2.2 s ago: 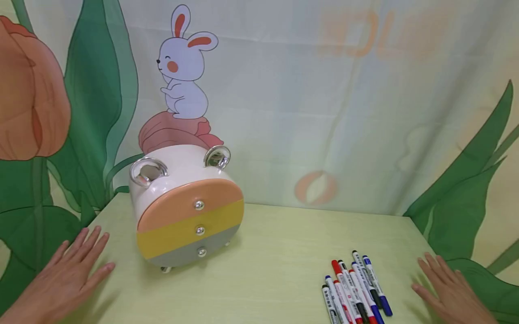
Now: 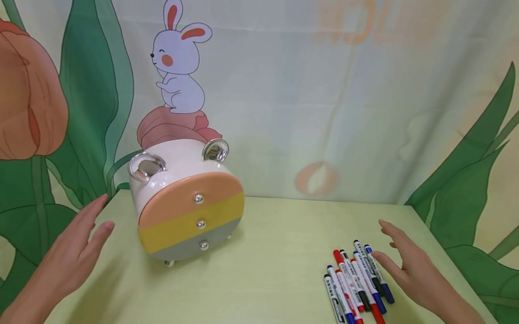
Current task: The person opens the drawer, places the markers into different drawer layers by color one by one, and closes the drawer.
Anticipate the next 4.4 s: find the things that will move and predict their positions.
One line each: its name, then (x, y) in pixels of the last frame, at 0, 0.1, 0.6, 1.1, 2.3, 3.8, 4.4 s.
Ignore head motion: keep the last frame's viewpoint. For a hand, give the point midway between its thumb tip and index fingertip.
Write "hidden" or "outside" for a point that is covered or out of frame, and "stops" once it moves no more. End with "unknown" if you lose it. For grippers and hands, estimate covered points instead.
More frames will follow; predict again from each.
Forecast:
white three-drawer organizer with silver ears: (187, 202) (187, 202) (187, 202) (187, 202) (187, 202) (189, 201) (198, 205)
orange drawer with silver knob: (193, 193) (193, 193) (193, 193) (193, 193) (193, 193) (192, 194) (202, 200)
left hand: (121, 201) (121, 199) (125, 188) (130, 178) (140, 160) (147, 161) (156, 164)
right hand: (355, 227) (348, 227) (310, 221) (277, 223) (221, 207) (198, 198) (208, 203)

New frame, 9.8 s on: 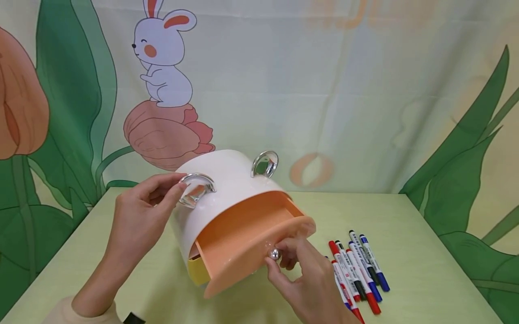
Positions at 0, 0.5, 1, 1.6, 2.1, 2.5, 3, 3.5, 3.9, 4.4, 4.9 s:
orange drawer with silver knob: (254, 241) (255, 243) (257, 247) (259, 250) stops
right hand: (264, 246) (265, 249) (269, 255) (274, 258) (292, 251) (319, 243) (327, 249) (322, 260) (317, 272) (315, 285) (314, 292)

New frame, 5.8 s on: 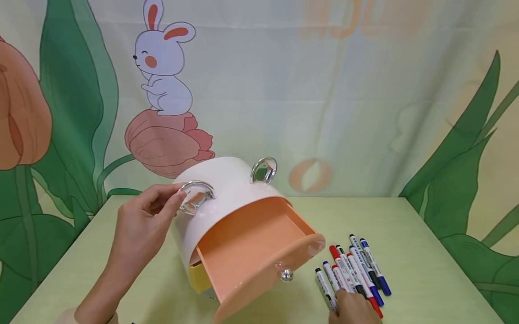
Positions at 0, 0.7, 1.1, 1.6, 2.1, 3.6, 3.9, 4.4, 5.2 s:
black-capped marker: (330, 298) (345, 283) (358, 269) (372, 248) (375, 231) (342, 197) (329, 196) (308, 195) (261, 221)
right hand: (319, 299) (329, 277) (340, 262) (351, 243) (356, 230) (334, 199) (322, 198) (302, 195) (266, 216)

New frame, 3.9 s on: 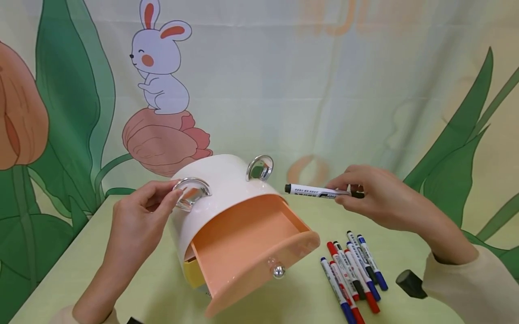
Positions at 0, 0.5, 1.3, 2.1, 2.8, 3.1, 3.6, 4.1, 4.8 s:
black-capped marker: (324, 192) (304, 191) (258, 217) (246, 229) (245, 233) (242, 266) hidden hidden hidden
right hand: (318, 195) (298, 192) (263, 213) (253, 221) (251, 223) (252, 220) (271, 212) (296, 208) (316, 213)

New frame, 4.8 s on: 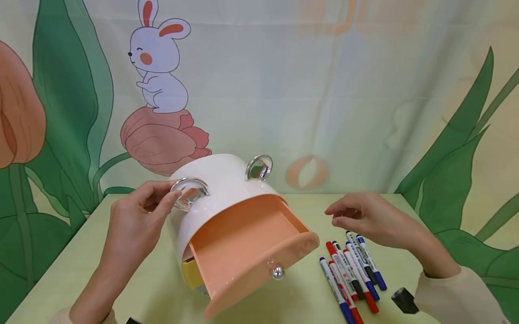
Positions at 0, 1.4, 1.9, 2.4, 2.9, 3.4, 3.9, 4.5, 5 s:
black-capped marker: (348, 271) (348, 271) (348, 271) (346, 267) (347, 267) (347, 265) (347, 264) (352, 257) (365, 239)
right hand: (316, 214) (334, 252) (332, 261) (332, 262) (332, 261) (332, 261) (332, 262) (336, 256) (346, 240)

